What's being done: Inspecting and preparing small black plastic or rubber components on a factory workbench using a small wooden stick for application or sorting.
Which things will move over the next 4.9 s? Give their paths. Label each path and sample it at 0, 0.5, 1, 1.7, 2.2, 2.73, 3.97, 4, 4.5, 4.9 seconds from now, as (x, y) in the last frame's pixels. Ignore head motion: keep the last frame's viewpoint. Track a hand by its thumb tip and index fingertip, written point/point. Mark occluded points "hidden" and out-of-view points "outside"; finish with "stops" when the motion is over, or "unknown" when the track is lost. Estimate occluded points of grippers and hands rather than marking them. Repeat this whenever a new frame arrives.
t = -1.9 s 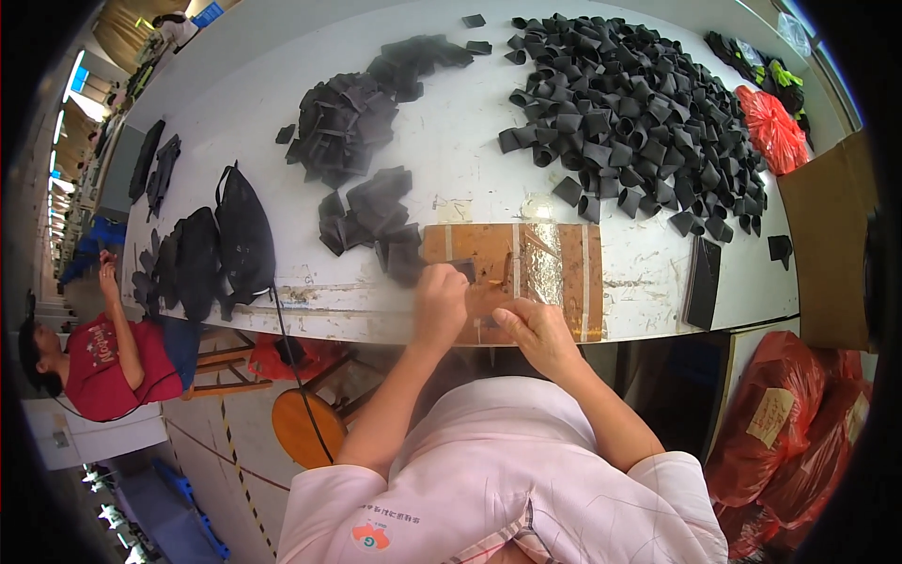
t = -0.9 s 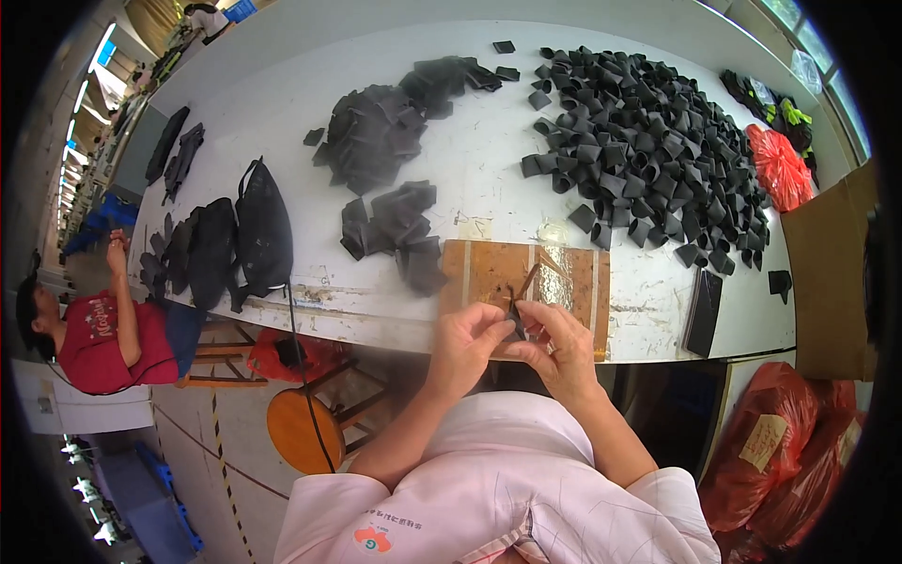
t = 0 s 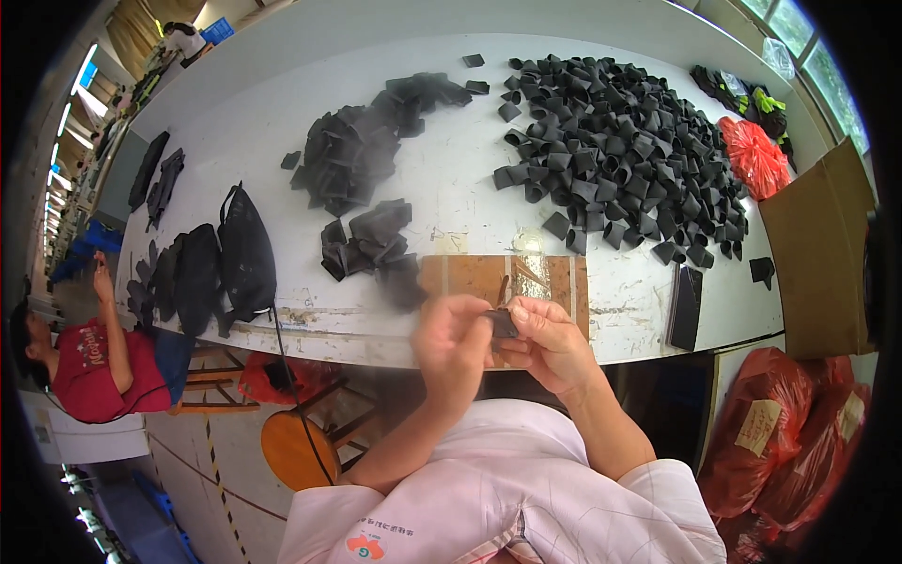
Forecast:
small black fabric sleeve: (502, 323) (502, 293) (502, 290) (482, 294) hidden hidden hidden hidden hidden hidden
small black fabric sleeve: hidden hidden hidden hidden (411, 295) (393, 295) (473, 327) (475, 323) (486, 315) (475, 316)
left hand: (482, 317)/(477, 302) (479, 277)/(465, 243) (492, 281)/(489, 270) (454, 290)/(459, 294) (418, 300)/(402, 288) (388, 297)/(381, 292) (463, 339)/(465, 338) (465, 340)/(465, 339) (472, 327)/(473, 322) (467, 329)/(470, 326)
right hand: (516, 307)/(515, 326) (509, 282)/(510, 283) (487, 313)/(497, 272) (508, 299)/(509, 289) (522, 300)/(509, 312) (477, 355)/(477, 355) (479, 332)/(486, 324) stops

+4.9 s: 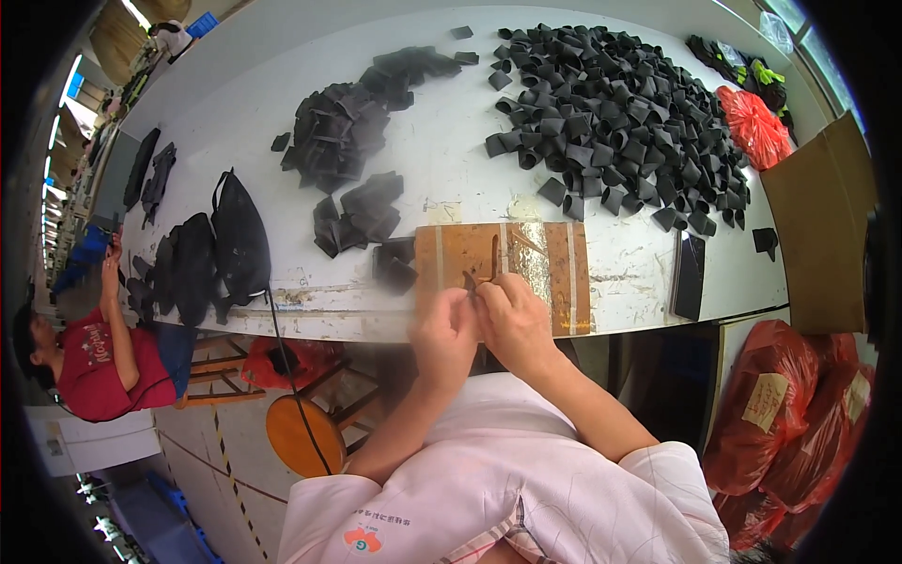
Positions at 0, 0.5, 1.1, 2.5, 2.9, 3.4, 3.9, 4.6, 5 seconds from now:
small black fabric sleeve: (471, 285) (487, 301) (494, 257) hidden hidden hidden hidden hidden hidden
small black fabric sleeve: hidden hidden hidden (400, 263) (388, 255) (468, 273) (485, 287) (492, 272) (492, 257)
left hand: (463, 299)/(466, 296) (469, 289)/(468, 274) (486, 248)/(483, 221) (376, 268)/(372, 268) (386, 256)/(381, 251) (434, 271)/(435, 267) (483, 300)/(482, 298) (469, 263)/(466, 240) (471, 247)/(464, 220)
right hand: (480, 304)/(484, 294) (506, 282)/(503, 301) (503, 253)/(510, 241) (459, 313)/(464, 318) (455, 313)/(461, 310) (470, 293)/(485, 300) (483, 308)/(491, 284) (510, 248)/(503, 277) (496, 237)/(495, 255)

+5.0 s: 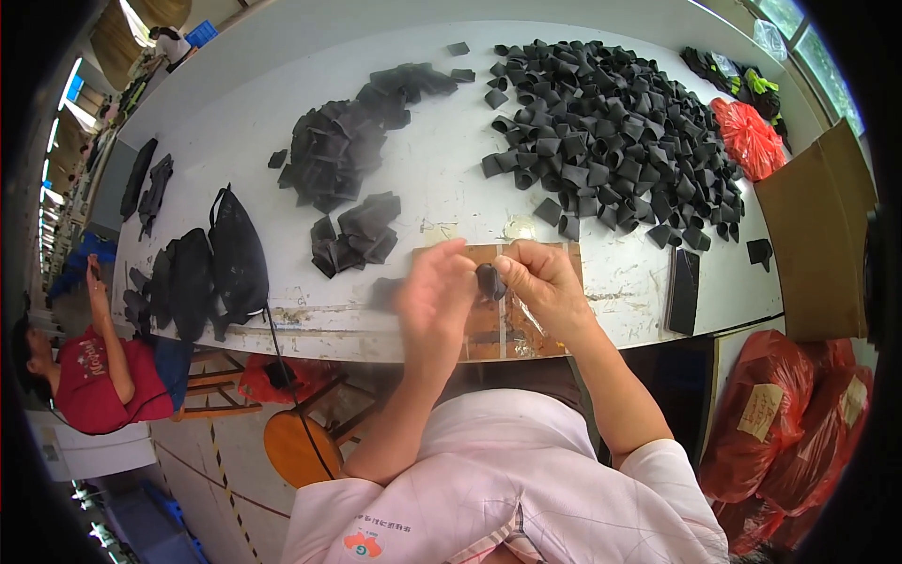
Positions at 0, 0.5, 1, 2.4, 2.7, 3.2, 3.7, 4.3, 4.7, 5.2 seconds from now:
small black fabric sleeve: (489, 281) (466, 268) (472, 287) hidden hidden hidden hidden hidden hidden hidden
small black fabric sleeve: hidden hidden hidden (488, 318) (476, 300) (488, 299) (486, 278) (476, 283) (612, 145) hidden
left hand: (470, 272)/(462, 245) (431, 261)/(440, 261) (442, 279)/(443, 274) (484, 325)/(482, 325) (468, 314)/(467, 312) (459, 291)/(463, 268) (484, 275)/(482, 249) (447, 279)/(450, 274) (388, 284)/(376, 275) (407, 290)/(397, 277)
right hand: (494, 263)/(493, 279) (491, 288)/(498, 261) (500, 288)/(507, 278) (504, 317)/(514, 310) (491, 313)/(495, 303) (504, 276)/(502, 306) (500, 278)/(510, 258) (499, 286)/(506, 278) (583, 207)/(561, 217) (477, 318)/(483, 333)

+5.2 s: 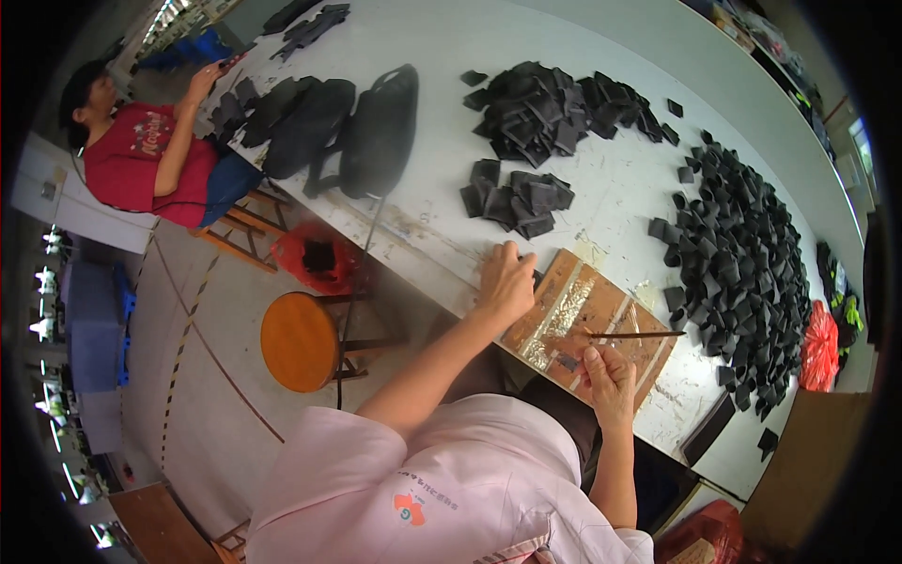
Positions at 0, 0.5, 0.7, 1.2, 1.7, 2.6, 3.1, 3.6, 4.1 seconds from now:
small black fabric sleeve: (534, 278) (582, 298) (594, 332) (585, 354) (579, 320) (663, 345) (690, 339) (668, 332) (667, 327)
small black fabric sleeve: hidden hidden hidden (596, 331) (591, 293) stops
left hand: (526, 276)/(527, 260) (576, 284)/(571, 283) (581, 308)/(584, 306) (578, 321)/(576, 323) (567, 309)/(566, 306) (636, 318)/(647, 312) (644, 304)/(649, 304) (637, 324)/(644, 317) (621, 308)/(633, 318)
right hand: (588, 348)/(577, 361) (597, 325)/(597, 312) (609, 321)/(600, 313) (584, 333)/(584, 326) (574, 318)/(579, 311) (667, 319)/(649, 340) (639, 344)/(664, 330) (640, 353)/(656, 338) (648, 343)/(659, 335)

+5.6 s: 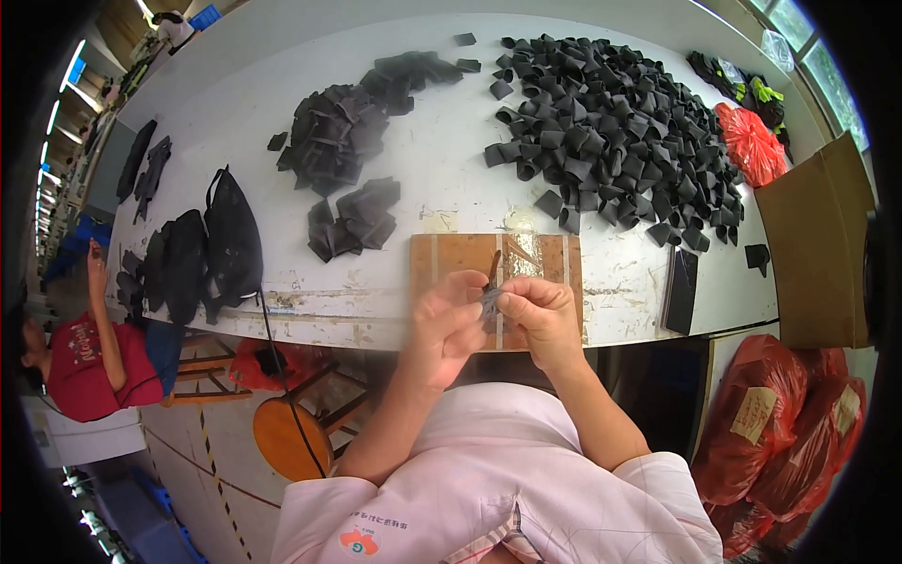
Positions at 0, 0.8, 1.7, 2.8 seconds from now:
small black fabric sleeve: (490, 303) (483, 267) (466, 272) (506, 280)
left hand: (478, 311)/(477, 283) (475, 259)/(473, 228) (431, 267)/(436, 267) (495, 300)/(491, 290)
right hand: (502, 298)/(503, 297) (506, 254)/(512, 245) (484, 277)/(491, 259) (529, 293)/(523, 307)

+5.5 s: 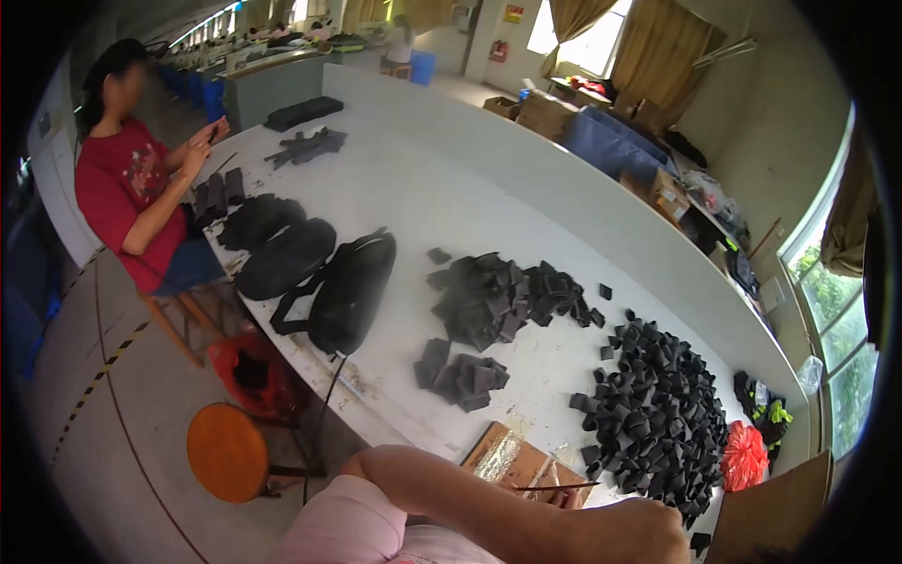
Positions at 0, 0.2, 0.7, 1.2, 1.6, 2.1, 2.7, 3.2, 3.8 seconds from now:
bunch of flat black fabric sleeves: (471, 381) (471, 381) (471, 381) (470, 381) (460, 379) (452, 387) (464, 433) stops
small bunch of flat black fabric sleeves: (430, 364) (430, 364) (430, 364) (430, 364) (430, 364) (430, 364) (430, 364) (427, 346) (440, 361)
left hand: outside outside (469, 382)/(458, 400) (492, 390)/(488, 365) (480, 380)/(480, 376) (463, 391)/(472, 387) (472, 447)/(485, 440) (446, 384)/(452, 360) (442, 368)/(448, 364)
right hand: (550, 503)/(553, 500) (559, 495)/(562, 495) (564, 494)/(566, 491) (561, 499)/(564, 494) (562, 496)/(564, 495) (563, 498)/(565, 495) stops

